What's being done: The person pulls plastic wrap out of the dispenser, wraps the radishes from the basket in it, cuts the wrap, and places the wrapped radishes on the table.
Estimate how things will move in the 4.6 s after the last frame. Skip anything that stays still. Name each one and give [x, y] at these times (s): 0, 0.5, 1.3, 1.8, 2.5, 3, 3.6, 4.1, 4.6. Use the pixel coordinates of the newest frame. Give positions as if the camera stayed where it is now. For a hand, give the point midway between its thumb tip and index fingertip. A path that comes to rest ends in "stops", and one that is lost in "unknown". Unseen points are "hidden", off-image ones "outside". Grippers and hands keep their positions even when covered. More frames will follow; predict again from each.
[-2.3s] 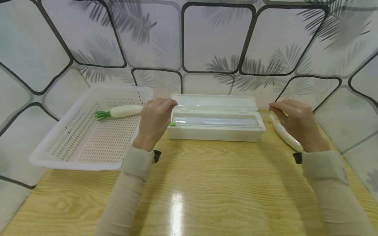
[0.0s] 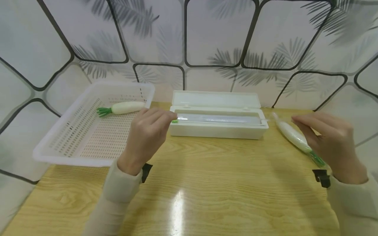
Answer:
clear plastic wrap sheet: [227, 118] [229, 120] [229, 131] [227, 144] [224, 151] [224, 151] [231, 125] [233, 121] [230, 144]
left hand: [174, 117] [174, 119] [176, 138] [175, 161] [175, 177] [175, 180] [172, 128] [170, 121] [170, 166]
right hand: [296, 120] [303, 121] [305, 136] [298, 163] [288, 180] [287, 179] [312, 126] [319, 116] [309, 160]

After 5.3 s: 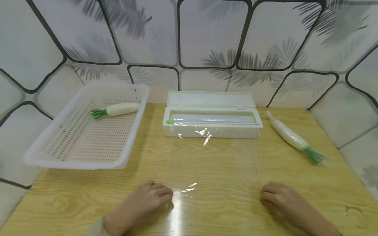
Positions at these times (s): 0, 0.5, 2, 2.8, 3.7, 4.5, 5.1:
white radish with green leaves: [118, 109] [118, 109] [118, 109] [118, 109] [119, 109] [116, 98] [113, 87]
left hand: [169, 201] [164, 214] [143, 149] [116, 105] [118, 108] unknown
right hand: [261, 202] [258, 210] [267, 153] [268, 143] [263, 144] stops

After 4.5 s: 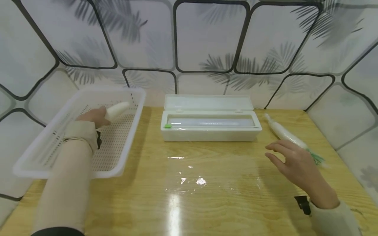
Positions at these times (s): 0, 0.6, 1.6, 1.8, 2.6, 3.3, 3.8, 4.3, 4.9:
white radish with green leaves: [111, 103] [108, 92] [184, 143] [197, 156] [207, 173] [207, 176] [207, 173] stops
right hand: [265, 152] [264, 151] [242, 153] [233, 159] [223, 174] [222, 177] [224, 172] [225, 169] [242, 184]

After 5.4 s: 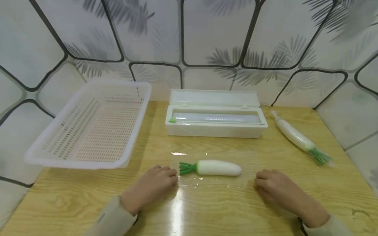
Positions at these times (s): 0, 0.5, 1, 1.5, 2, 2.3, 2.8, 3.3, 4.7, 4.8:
white radish with green leaves: [212, 168] [212, 168] [212, 168] [212, 168] [212, 167] [211, 163] [211, 159] [211, 156] [209, 164] [209, 164]
clear plastic wrap sheet: [216, 157] [217, 157] [217, 156] [217, 155] [217, 154] [216, 151] [216, 148] [215, 145] [215, 149] [215, 150]
left hand: [173, 183] [174, 181] [171, 179] [178, 183] [174, 174] [175, 168] [177, 158] [179, 153] [186, 157] [186, 158]
right hand: [253, 189] [256, 188] [257, 186] [258, 185] [258, 182] [259, 173] [257, 156] [252, 155] [237, 161] [229, 168]

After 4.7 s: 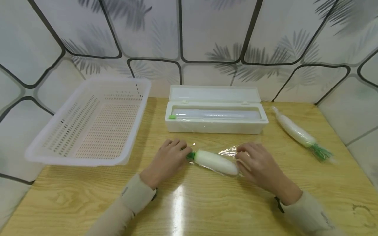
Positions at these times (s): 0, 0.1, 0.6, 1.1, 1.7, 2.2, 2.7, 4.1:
white radish with green leaves: [210, 161] [209, 160] [209, 158] [211, 156] [211, 157] [212, 156] [212, 156] [211, 146]
clear plastic wrap sheet: [216, 146] [215, 146] [215, 144] [216, 143] [215, 143] [216, 143] [216, 142] [216, 138]
left hand: [187, 154] [187, 154] [193, 156] [193, 155] [197, 154] [196, 151] [194, 150] [199, 144]
right hand: [237, 157] [230, 164] [226, 160] [230, 152] [247, 154] [243, 157] [243, 148] [227, 146]

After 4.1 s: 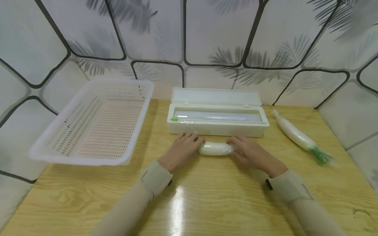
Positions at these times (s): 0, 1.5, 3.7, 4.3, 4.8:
white radish with green leaves: [212, 148] [211, 140] stops
small green slide cutter: [174, 118] hidden [173, 118] [177, 119] [182, 119]
left hand: [201, 145] [175, 119] [172, 119] [176, 119] [182, 120]
right hand: [228, 148] [217, 132] [267, 116] [265, 119] [264, 124]

